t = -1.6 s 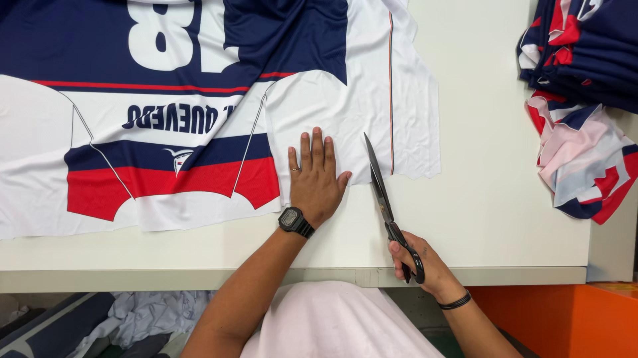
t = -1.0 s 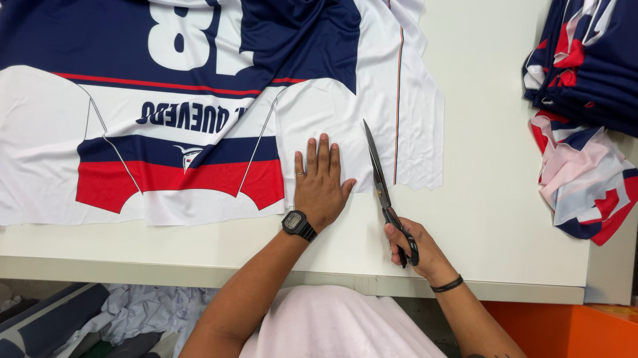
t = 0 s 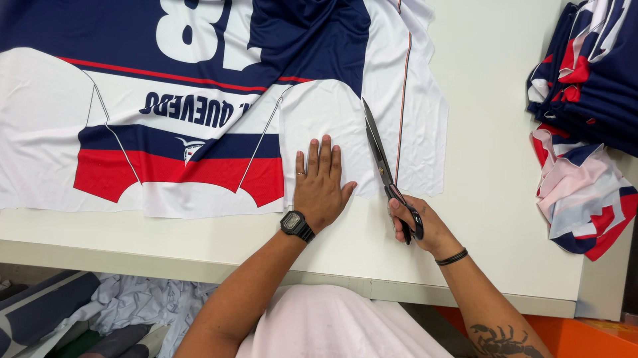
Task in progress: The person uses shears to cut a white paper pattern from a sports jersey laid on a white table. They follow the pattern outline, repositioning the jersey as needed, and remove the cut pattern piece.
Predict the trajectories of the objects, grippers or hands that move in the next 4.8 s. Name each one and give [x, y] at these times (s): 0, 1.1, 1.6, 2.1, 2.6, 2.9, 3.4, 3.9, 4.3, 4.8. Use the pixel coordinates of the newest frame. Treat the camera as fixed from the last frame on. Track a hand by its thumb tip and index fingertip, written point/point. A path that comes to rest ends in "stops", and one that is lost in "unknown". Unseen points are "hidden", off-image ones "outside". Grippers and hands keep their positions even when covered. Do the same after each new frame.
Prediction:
black tailor's shears: [387, 179] [411, 158] [416, 148] [416, 147] [419, 143] [417, 134] [420, 126] [480, 112] [357, 14] [369, 123]
navy, red and white jersey fabric: [211, 87] [211, 87] [211, 87] [211, 87] [211, 87] [211, 87] [211, 87] [211, 87] [224, 69] [303, 32]
large white fabric cutout: [323, 124] [323, 124] [323, 124] [323, 124] [323, 124] [323, 124] [323, 124] [323, 124] [323, 124] [299, 152]
left hand: [354, 182]/[335, 146] [354, 181]/[337, 145] [357, 179]/[340, 144] [357, 180]/[339, 145] [357, 180]/[339, 144] [357, 180]/[338, 145] [358, 178]/[339, 142] [357, 180]/[338, 141] [242, 61]/[196, 63] [314, 25]/outside
right hand: [391, 198]/[396, 218] [421, 176]/[435, 191] [424, 170]/[439, 182] [424, 169]/[439, 179] [429, 168]/[446, 176] [431, 155]/[449, 166] [434, 151]/[451, 158] [509, 137]/[508, 138] [369, 47]/[389, 13] [364, 153]/[394, 134]

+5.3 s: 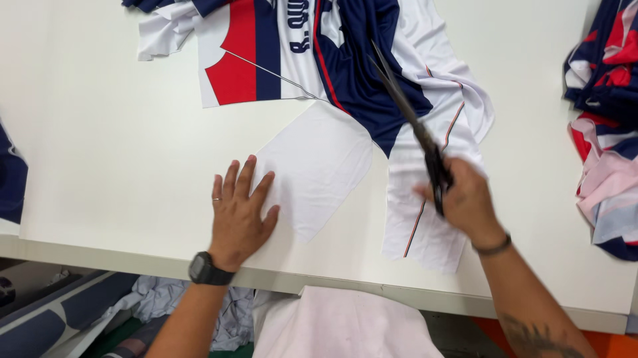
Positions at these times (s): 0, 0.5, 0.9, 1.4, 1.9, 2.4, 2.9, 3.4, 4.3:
black tailor's shears: [424, 137] [411, 221] [411, 205] [407, 200] [407, 203] [402, 200] [409, 197] [402, 190] [422, 179]
large white fabric cutout: [314, 167] [306, 151] [307, 153] [309, 151] [306, 154] [301, 157] stops
left hand: [276, 208]/[270, 174] [351, 184]/[329, 151] [360, 174]/[353, 173] [354, 173]/[348, 174] [355, 182]/[346, 177] [351, 181]/[344, 179] [349, 181]/[341, 182] stops
right hand: [416, 191]/[442, 172] [420, 261]/[429, 270] [418, 237]/[427, 247] [417, 231]/[423, 241] [420, 236]/[425, 245] [408, 231]/[417, 241] [418, 228]/[431, 238] [417, 219]/[422, 230] [435, 212]/[455, 215]

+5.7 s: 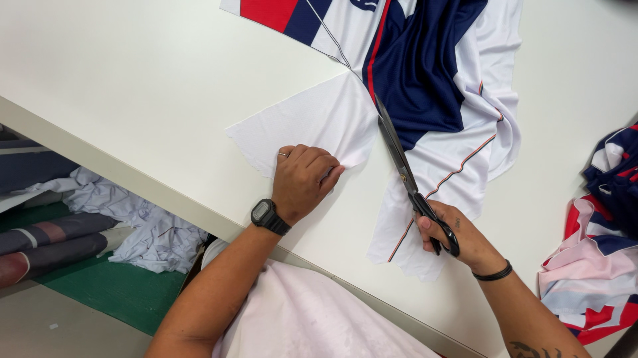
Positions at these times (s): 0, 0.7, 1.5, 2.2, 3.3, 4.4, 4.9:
black tailor's shears: [410, 183] [407, 179] [419, 176] [411, 156] [425, 135] [428, 124] [437, 165]
large white fabric cutout: [311, 127] [310, 135] [310, 133] [307, 133] [308, 133] [311, 133] [55, 296]
left hand: [343, 169]/[333, 169] [325, 156]/[305, 119] [325, 156]/[304, 119] [322, 157]/[301, 118] [325, 156]/[302, 118] [324, 157]/[304, 120] [91, 252]/[79, 236]
right hand: [417, 217]/[421, 228] [412, 212]/[421, 226] [423, 207]/[438, 217] [417, 190]/[434, 200] [444, 168]/[461, 175] [446, 158]/[465, 160] [414, 205]/[449, 193]

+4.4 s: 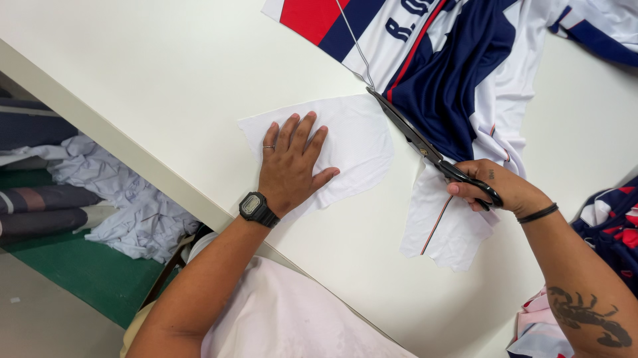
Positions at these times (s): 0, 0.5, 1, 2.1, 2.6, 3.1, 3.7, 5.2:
black tailor's shears: [433, 155] [439, 194] [435, 269] [293, 184] [298, 182] [289, 179] [286, 180] [269, 151]
navy, red and white jersey fabric: [427, 62] [427, 62] [429, 28] [397, 31] stops
large white fabric cutout: [325, 145] [27, 273] hidden hidden hidden hidden hidden hidden
left hand: [333, 170]/[321, 133] [77, 231]/[67, 212] [276, 70]/[283, 33] [235, 121]/[254, 91] [237, 120]/[253, 93] [237, 123]/[253, 95] [236, 122]/[252, 94] [233, 120]/[249, 92]
right hand: [446, 188]/[461, 193] [412, 228]/[446, 221] [408, 291]/[442, 286] [282, 223]/[296, 233] [289, 218]/[305, 228] [277, 210]/[292, 226] [272, 211]/[289, 227] [251, 180]/[264, 202]

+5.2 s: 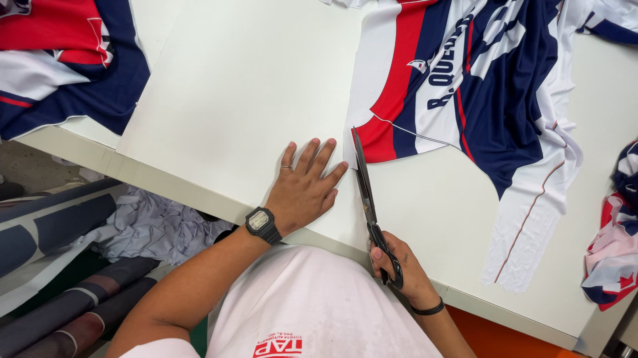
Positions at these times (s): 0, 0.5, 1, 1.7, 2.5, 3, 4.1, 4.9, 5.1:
black tailor's shears: [370, 211] [366, 208] [362, 208] [365, 206] [371, 182] [399, 148] [567, 55] [453, 130] [459, 192]
navy, red and white jersey fabric: [469, 85] [469, 85] [469, 85] [469, 85] [469, 85] [469, 85] [469, 44] [400, 2] [395, 7]
small white fabric scrap: [349, 151] [349, 151] [349, 151] [349, 151] [349, 151] [207, 173] hidden [113, 142] [113, 142]
left hand: [334, 191]/[344, 165] [333, 189]/[344, 164] [332, 188]/[343, 163] [333, 188]/[342, 163] [340, 185]/[346, 159] [198, 196]/[195, 181] outside [260, 86]/[255, 33] [262, 104]/[250, 55]
right hand: [372, 245]/[372, 253] [366, 242]/[367, 252] [363, 240]/[360, 250] [370, 238]/[366, 248] [383, 211]/[375, 224] [382, 185]/[412, 171] [518, 99]/[570, 89] [434, 171]/[470, 150] [442, 240]/[442, 229]

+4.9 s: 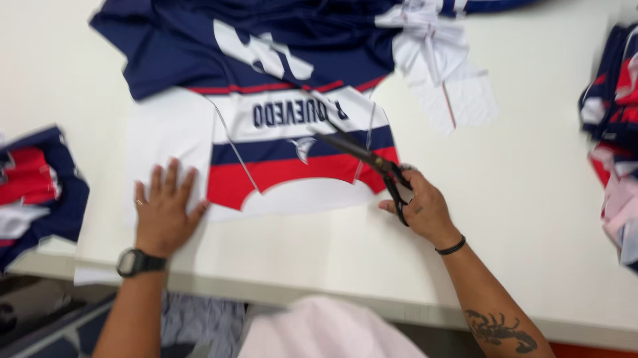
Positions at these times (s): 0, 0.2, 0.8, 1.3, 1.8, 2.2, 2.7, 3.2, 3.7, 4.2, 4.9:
black tailor's shears: [380, 163] [409, 215] [409, 292] [413, 289] [405, 284] [402, 281] [403, 276] [404, 276] [405, 276] [410, 273] [418, 267]
navy, red and white jersey fabric: [284, 94] [275, 103] [287, 118] [300, 111] [291, 129] [289, 160] stops
left hand: [206, 196]/[190, 162] [207, 211]/[184, 181] [334, 151]/[332, 128] [378, 134]/[373, 104] [348, 183]/[338, 151] [350, 205]/[342, 176] [349, 207]/[339, 181] [349, 208]/[338, 182] stops
right hand: [380, 204]/[404, 173] [408, 268]/[413, 255] [416, 329]/[410, 335] [415, 326]/[412, 333] [411, 319]/[410, 326] [413, 317]/[415, 326] [413, 309]/[419, 319] [415, 311]/[421, 320] [413, 311]/[421, 318] [420, 308]/[432, 315] [430, 301]/[447, 304]

